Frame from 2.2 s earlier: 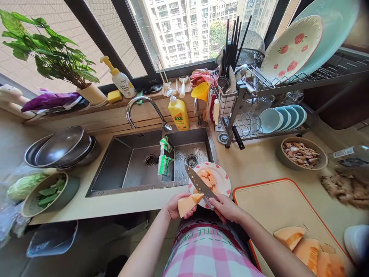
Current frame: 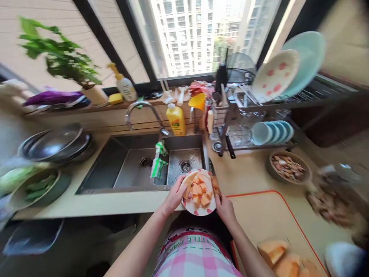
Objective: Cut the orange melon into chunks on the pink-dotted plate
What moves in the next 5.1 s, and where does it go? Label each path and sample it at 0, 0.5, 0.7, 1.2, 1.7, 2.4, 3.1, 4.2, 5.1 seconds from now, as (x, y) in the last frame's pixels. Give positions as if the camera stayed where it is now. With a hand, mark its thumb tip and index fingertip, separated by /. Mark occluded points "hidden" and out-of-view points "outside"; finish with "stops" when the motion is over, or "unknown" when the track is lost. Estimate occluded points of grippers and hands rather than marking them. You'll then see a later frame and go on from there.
black-handled kitchen knife: (216, 185) (219, 214) (221, 231) outside outside outside (257, 260) (252, 252) (257, 262)
orange melon wedge: (186, 181) (63, 271) (37, 252) hidden hidden hidden hidden hidden hidden
orange melon wedge: (272, 250) (272, 250) (272, 250) (272, 250) (272, 250) (245, 254) (244, 253) (246, 248) (247, 246)
left hand: (190, 184)/(190, 178) (61, 275)/(62, 270) (40, 248)/(42, 244) (140, 237)/(145, 236) (289, 254)/(292, 250) (240, 257)/(236, 247) (238, 261)/(240, 255) (238, 256)/(239, 251) (248, 259)/(244, 244)

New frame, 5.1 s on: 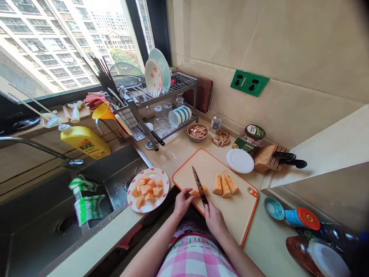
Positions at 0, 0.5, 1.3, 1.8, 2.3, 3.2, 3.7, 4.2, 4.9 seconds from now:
black-handled kitchen knife: (201, 192) (214, 196) (173, 197) (130, 207) (140, 204) (133, 209) (136, 210) (139, 204) (148, 199)
orange melon wedge: (198, 192) (204, 190) (141, 212) (119, 199) (127, 197) (129, 202) (130, 201) (133, 200) (126, 204)
left hand: (195, 196)/(193, 191) (202, 194)/(197, 187) (137, 208)/(143, 204) (112, 198)/(119, 197) (124, 192)/(130, 192) (126, 200)/(133, 194) (126, 201)/(133, 196) (129, 197)/(134, 195) (122, 201)/(128, 198)
right hand: (207, 205)/(204, 207) (218, 203)/(214, 207) (176, 210)/(180, 215) (137, 210)/(138, 215) (147, 204)/(147, 208) (149, 206)/(148, 209) (148, 209)/(146, 211) (149, 205)/(144, 206) (155, 202)/(153, 204)

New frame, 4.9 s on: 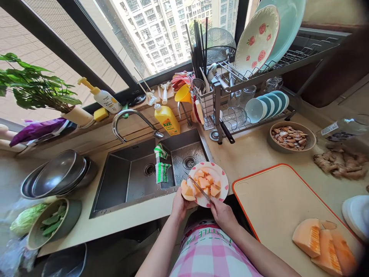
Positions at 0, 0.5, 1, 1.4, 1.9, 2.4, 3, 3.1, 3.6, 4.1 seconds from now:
black-handled kitchen knife: (205, 195) (209, 188) (209, 191) (211, 192) (213, 196) (222, 192) (221, 189) (220, 189) (210, 180) (207, 183)
orange melon wedge: (187, 190) (186, 200) (192, 203) (196, 206) (202, 209) (210, 203) (209, 197) (209, 197) (204, 190) (204, 193)
left hand: (185, 186)/(189, 185) (185, 191)/(192, 189) (193, 193)/(201, 200) (197, 195)/(205, 200) (202, 199)/(209, 208) (205, 188)/(218, 199) (200, 183)/(212, 191) (199, 183)/(211, 191) (193, 183)/(203, 181) (193, 179)/(204, 185)
right hand: (212, 204)/(209, 203) (212, 198)/(213, 203) (214, 198)/(218, 206) (216, 200)/(222, 207) (218, 204)/(227, 211) (226, 201)/(233, 209) (224, 201)/(232, 209) (223, 200)/(230, 208) (211, 191)/(217, 201) (210, 194)/(217, 204)

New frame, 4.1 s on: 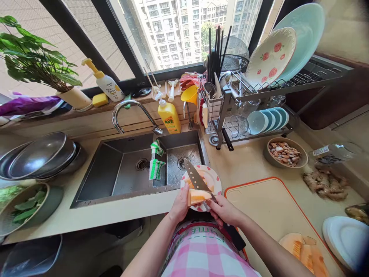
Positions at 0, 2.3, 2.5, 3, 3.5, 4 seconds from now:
black-handled kitchen knife: (203, 187) (201, 179) (202, 178) (203, 182) (202, 174) (212, 174)
orange melon wedge: (199, 197) (201, 181) (202, 181) (203, 181) (203, 181) (212, 177)
left hand: (189, 181)/(199, 188) (193, 170)/(202, 177) (194, 170)/(203, 178) unknown
right hand: (205, 199)/(210, 209) (199, 185)/(201, 193) (200, 186)/(202, 194) (199, 186)/(201, 194) (202, 188)/(204, 193) (212, 182)/(212, 188)

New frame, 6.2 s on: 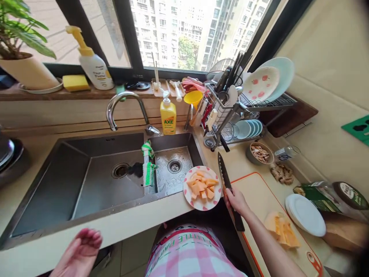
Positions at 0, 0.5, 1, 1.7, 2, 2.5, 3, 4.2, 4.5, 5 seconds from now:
black-handled kitchen knife: (227, 185) (233, 211) (233, 209) (234, 194) (240, 194) (235, 202) (236, 202) outside (283, 252) (280, 231)
orange melon wedge: (273, 225) (273, 225) (273, 225) (273, 225) (273, 225) (273, 225) (273, 225) (270, 233) (263, 233) (267, 230)
left hand: (83, 233)/(97, 222) (191, 197)/(188, 202) (196, 201)/(192, 206) (197, 207)/(196, 211) (198, 207)/(196, 211) (199, 206)/(195, 211) (196, 203)/(196, 207) (269, 226)/(267, 222) (262, 247)/(257, 242) (264, 238)/(263, 238)
right hand: (227, 189)/(226, 194) (238, 224)/(238, 229) (239, 223)/(240, 227) (251, 210)/(247, 212) (246, 201)/(246, 206) (246, 210)/(245, 214) (250, 217)/(250, 225) outside (294, 276)/(284, 275) (291, 251)/(285, 251)

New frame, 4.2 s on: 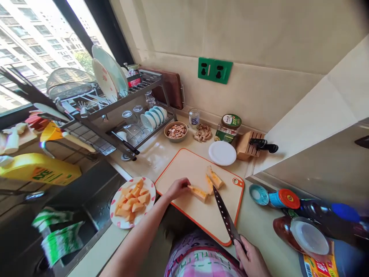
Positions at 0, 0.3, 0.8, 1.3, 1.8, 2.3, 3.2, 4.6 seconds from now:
black-handled kitchen knife: (227, 221) (206, 201) (197, 188) (196, 186) (194, 185) (193, 189) (191, 193) (130, 208)
orange melon wedge: (198, 192) (193, 198) (192, 195) (191, 195) (191, 194) (191, 194) (190, 195) (95, 250)
left hand: (190, 190)/(190, 188) (188, 213)/(186, 212) (187, 205)/(188, 205) (191, 203)/(189, 200) (191, 201)/(189, 199) (191, 202)/(189, 199) (189, 202)/(186, 201) (100, 229)/(120, 225)
right hand: (234, 239)/(234, 249) (213, 213)/(212, 217) (205, 197)/(206, 199) (204, 194)/(204, 197) (201, 196)/(202, 197) (201, 199)/(201, 201) (200, 203)/(200, 205) (133, 220)/(138, 223)

